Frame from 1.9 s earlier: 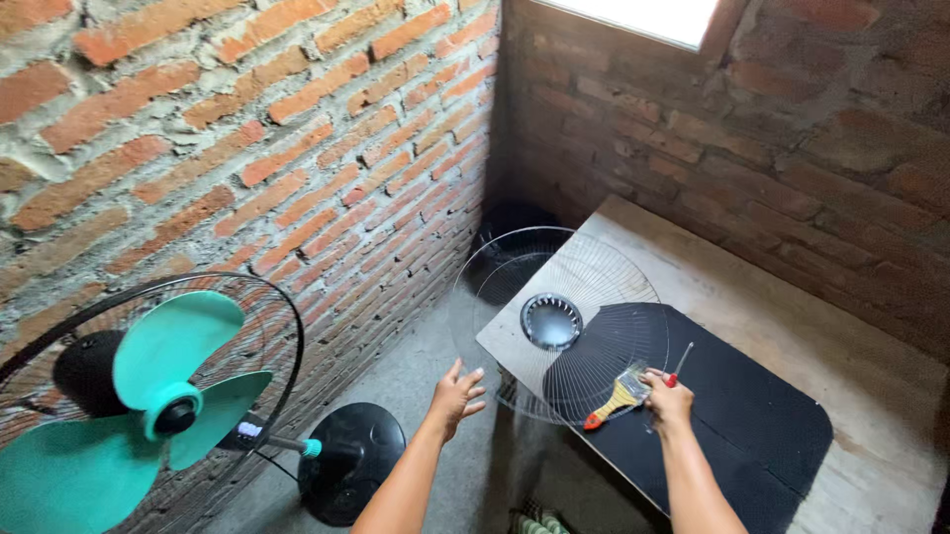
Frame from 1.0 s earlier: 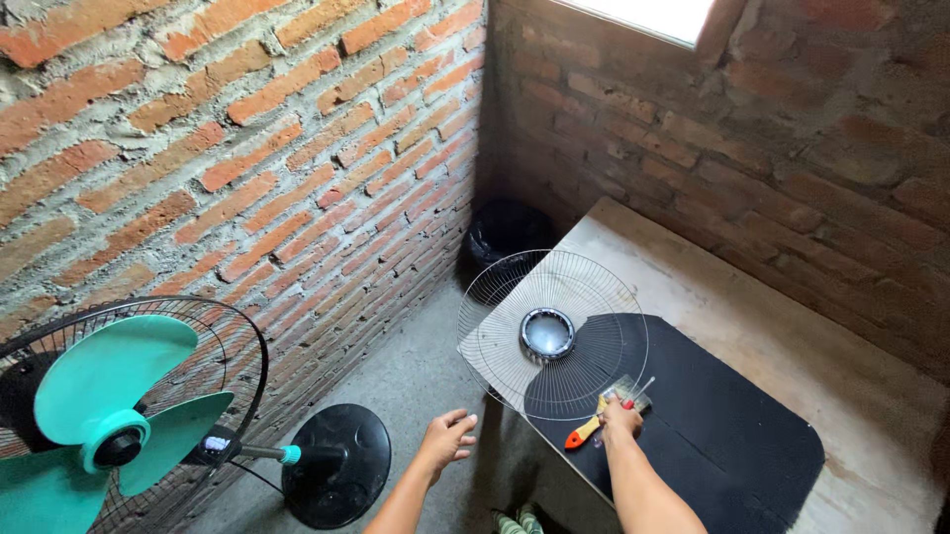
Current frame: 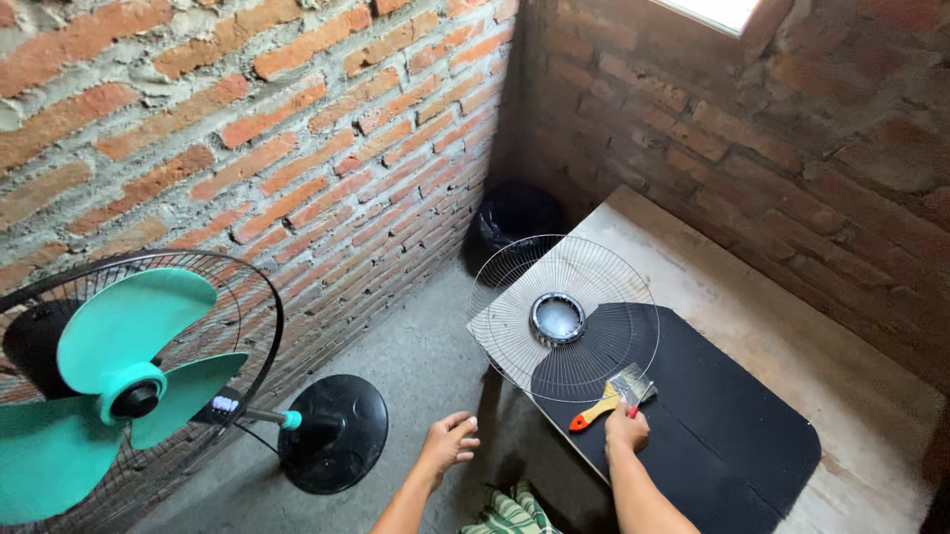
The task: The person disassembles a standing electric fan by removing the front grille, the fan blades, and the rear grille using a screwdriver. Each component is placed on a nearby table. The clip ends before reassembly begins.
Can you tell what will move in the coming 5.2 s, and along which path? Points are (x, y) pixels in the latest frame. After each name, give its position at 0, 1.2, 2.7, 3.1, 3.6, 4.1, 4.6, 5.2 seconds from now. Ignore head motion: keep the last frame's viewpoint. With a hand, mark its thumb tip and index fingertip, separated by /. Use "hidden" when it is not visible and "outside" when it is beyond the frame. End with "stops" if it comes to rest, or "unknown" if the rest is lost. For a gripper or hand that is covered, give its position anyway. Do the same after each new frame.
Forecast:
red-handled screwdriver: (634, 408) (307, 453) (84, 379) (97, 380) (89, 382) (89, 382) (75, 389) (67, 388)
black blade retaining cap: (137, 400) (137, 400) (137, 400) (140, 402) (110, 422) (151, 404) (108, 418) (95, 423)
teal three-blade fan propeller: (126, 392) (126, 392) (143, 377) (154, 376) (151, 375) (152, 377) (147, 377) (142, 375)
left hand: (473, 419)/(469, 414) (318, 471)/(325, 466) (87, 384)/(68, 371) (101, 389)/(85, 378) (98, 394)/(80, 397) (94, 396)/(84, 395) (77, 398)/(75, 400) (69, 399)/(71, 404)
right hand: (623, 388)/(626, 405) (334, 438)/(314, 421) (195, 374)/(208, 381) (190, 373)/(204, 379) (146, 404)/(189, 393) (196, 392)/(207, 385) (142, 403)/(195, 379) (149, 394)/(187, 390)

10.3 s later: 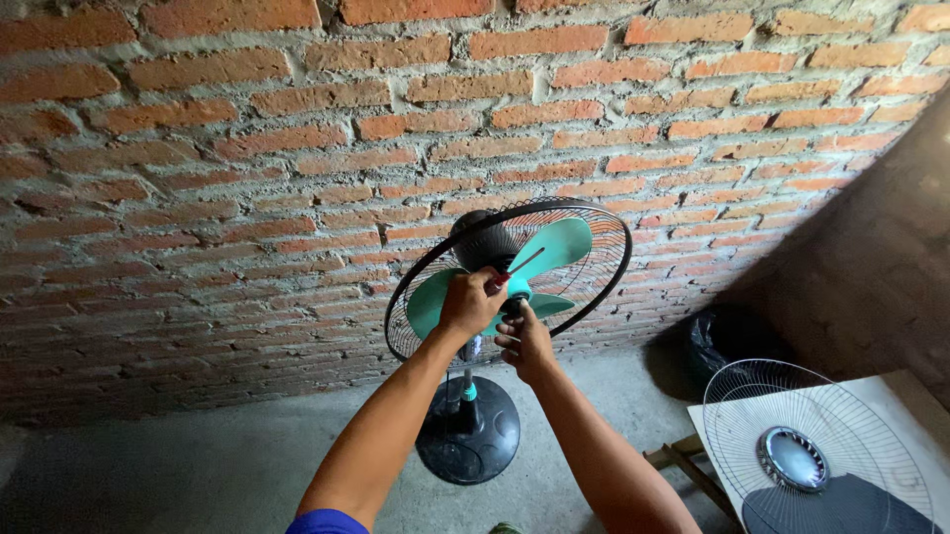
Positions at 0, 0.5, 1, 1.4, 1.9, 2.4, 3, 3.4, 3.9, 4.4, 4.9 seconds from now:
red-handled screwdriver: (505, 276) (494, 302) (569, 396) (639, 418) (723, 453) (717, 496) (666, 520) (623, 496) (563, 431) (496, 363) (468, 330)
black blade retaining cap: (514, 306) (523, 318) (613, 368) (680, 425) (757, 467) outside outside outside stops
teal three-blade fan propeller: (512, 288) (497, 297) stops
left hand: (507, 282)/(505, 279) (504, 299)/(479, 264) (583, 403)/(577, 386) (662, 429)/(646, 424) (748, 463)/(731, 460) (720, 501)/(720, 491) (660, 523)/(674, 515) (634, 508)/(637, 489) (574, 439)/(570, 431) (508, 365)/(502, 364) (479, 324)/(473, 315)
right hand: (524, 301)/(508, 320) (534, 313)/(519, 331) (616, 369)/(603, 375) (682, 426)/(673, 431) (755, 471)/(768, 469) outside outside outside (620, 428)/(622, 430) (560, 355)/(561, 355) (506, 324)/(543, 300)

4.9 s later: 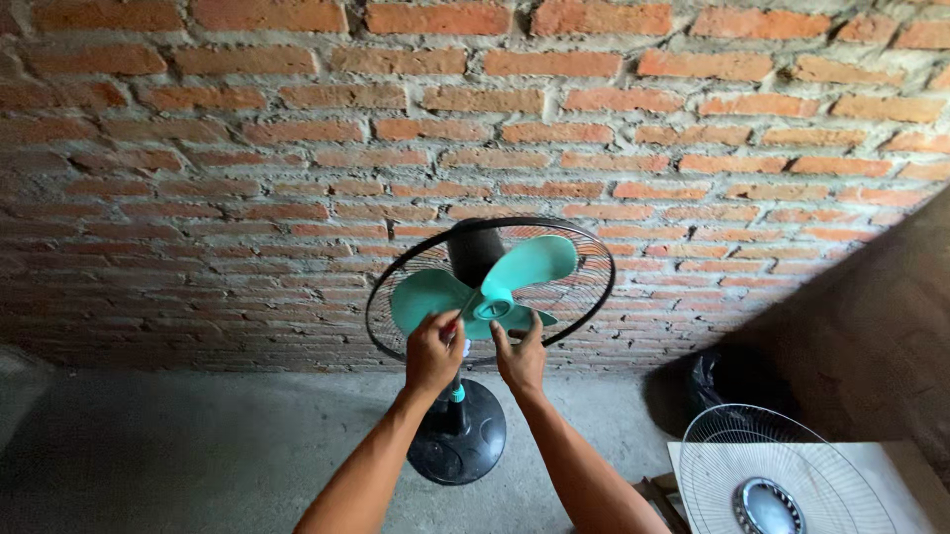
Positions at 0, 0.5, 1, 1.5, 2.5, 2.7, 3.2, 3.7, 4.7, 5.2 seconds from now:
red-handled screwdriver: (451, 325) (482, 271) (504, 230) (506, 220) (510, 211) (513, 215) (510, 228) (549, 348) (588, 462) (652, 511)
teal three-blade fan propeller: (490, 304) (501, 299) (499, 301) (495, 304) (507, 322) (515, 327) (551, 349) (639, 394) outside outside
black-rimmed rear fan grille: (490, 291) (490, 291) (500, 289) (496, 291) (497, 284) (499, 288) (462, 282) stops
left hand: (462, 321)/(458, 311) (484, 257)/(475, 228) (483, 231)/(488, 215) (483, 217)/(481, 214) (486, 209)/(483, 210) (486, 214)/(482, 211) (538, 255)/(504, 174) (577, 373)/(558, 320) (607, 492)/(586, 459) outside/(650, 505)
right hand: (493, 326)/(534, 309) (481, 300)/(526, 294) (477, 300)/(519, 296) (472, 302)/(513, 297) (487, 322)/(522, 317) (492, 328)/(529, 320) (533, 354)/(569, 346) (624, 394)/(664, 392) outside outside

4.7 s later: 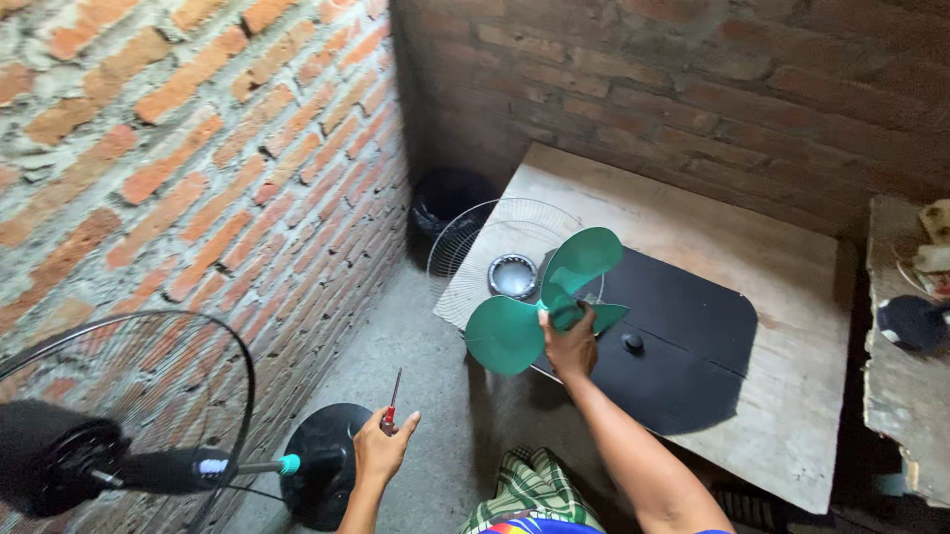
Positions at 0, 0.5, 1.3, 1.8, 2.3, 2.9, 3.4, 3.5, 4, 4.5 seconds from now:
red-handled screwdriver: (389, 414) (454, 388) (479, 398) (484, 404) (490, 404) (494, 409) (464, 429) (458, 433) (421, 464) (370, 500)
teal three-blade fan propeller: (560, 304) (631, 333) (664, 357) (660, 361) (661, 362) (670, 365) stops
left hand: (417, 417)/(389, 412) (475, 393)/(452, 383) (494, 405)/(476, 396) (499, 411)/(481, 400) (504, 413)/(487, 401) (505, 415)/(495, 412) (475, 435)/(470, 428) (468, 440)/(462, 432) (437, 461)/(429, 452) (385, 491)/(381, 486)
right hand: (539, 314)/(584, 302) (616, 329)/(656, 324) (652, 351)/(687, 346) (648, 354)/(682, 344) (648, 354)/(689, 344) (630, 362)/(660, 345) (567, 368)/(593, 343) (555, 370)/(579, 344) (474, 409)/(485, 396) (386, 479)/(397, 469)

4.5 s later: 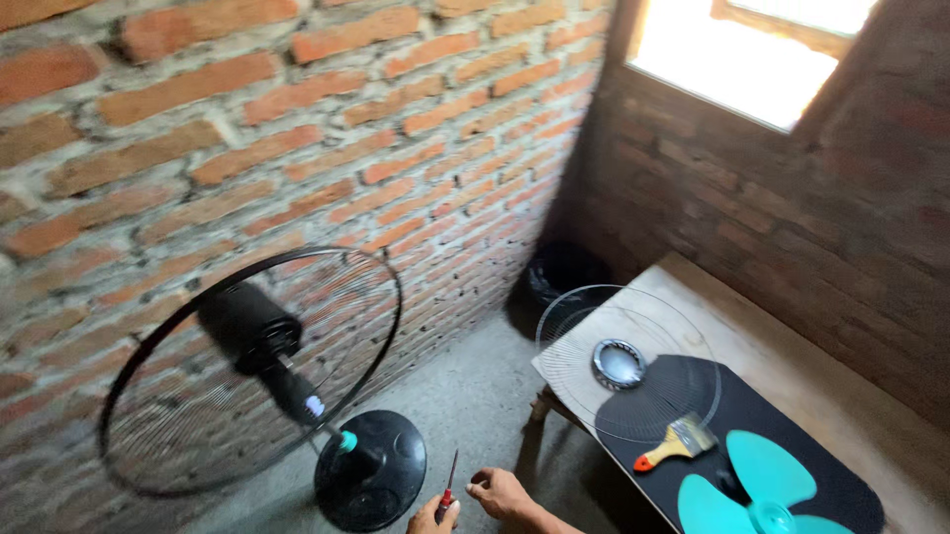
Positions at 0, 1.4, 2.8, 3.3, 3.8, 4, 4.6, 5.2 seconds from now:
red-handled screwdriver: (447, 497) (126, 445) (121, 446) (130, 450) (155, 468) stops
black-rimmed rear fan grille: (252, 371) (258, 343) (279, 338) (287, 337) (294, 331) (294, 330) (298, 329) (316, 325)
left hand: (464, 495)/(457, 490) (143, 419)/(114, 418) (132, 434)/(119, 439) (143, 437)/(121, 433) (168, 455)/(164, 467) (167, 454)/(162, 468) (171, 456)/(164, 471) (173, 454)/(167, 462)
right hand: (466, 485)/(473, 482) (289, 274)/(281, 228) (397, 255)/(396, 252) (400, 266)/(401, 249) (410, 281)/(410, 271) (409, 281)/(410, 269) (400, 341)/(413, 331) (361, 385)/(369, 375)

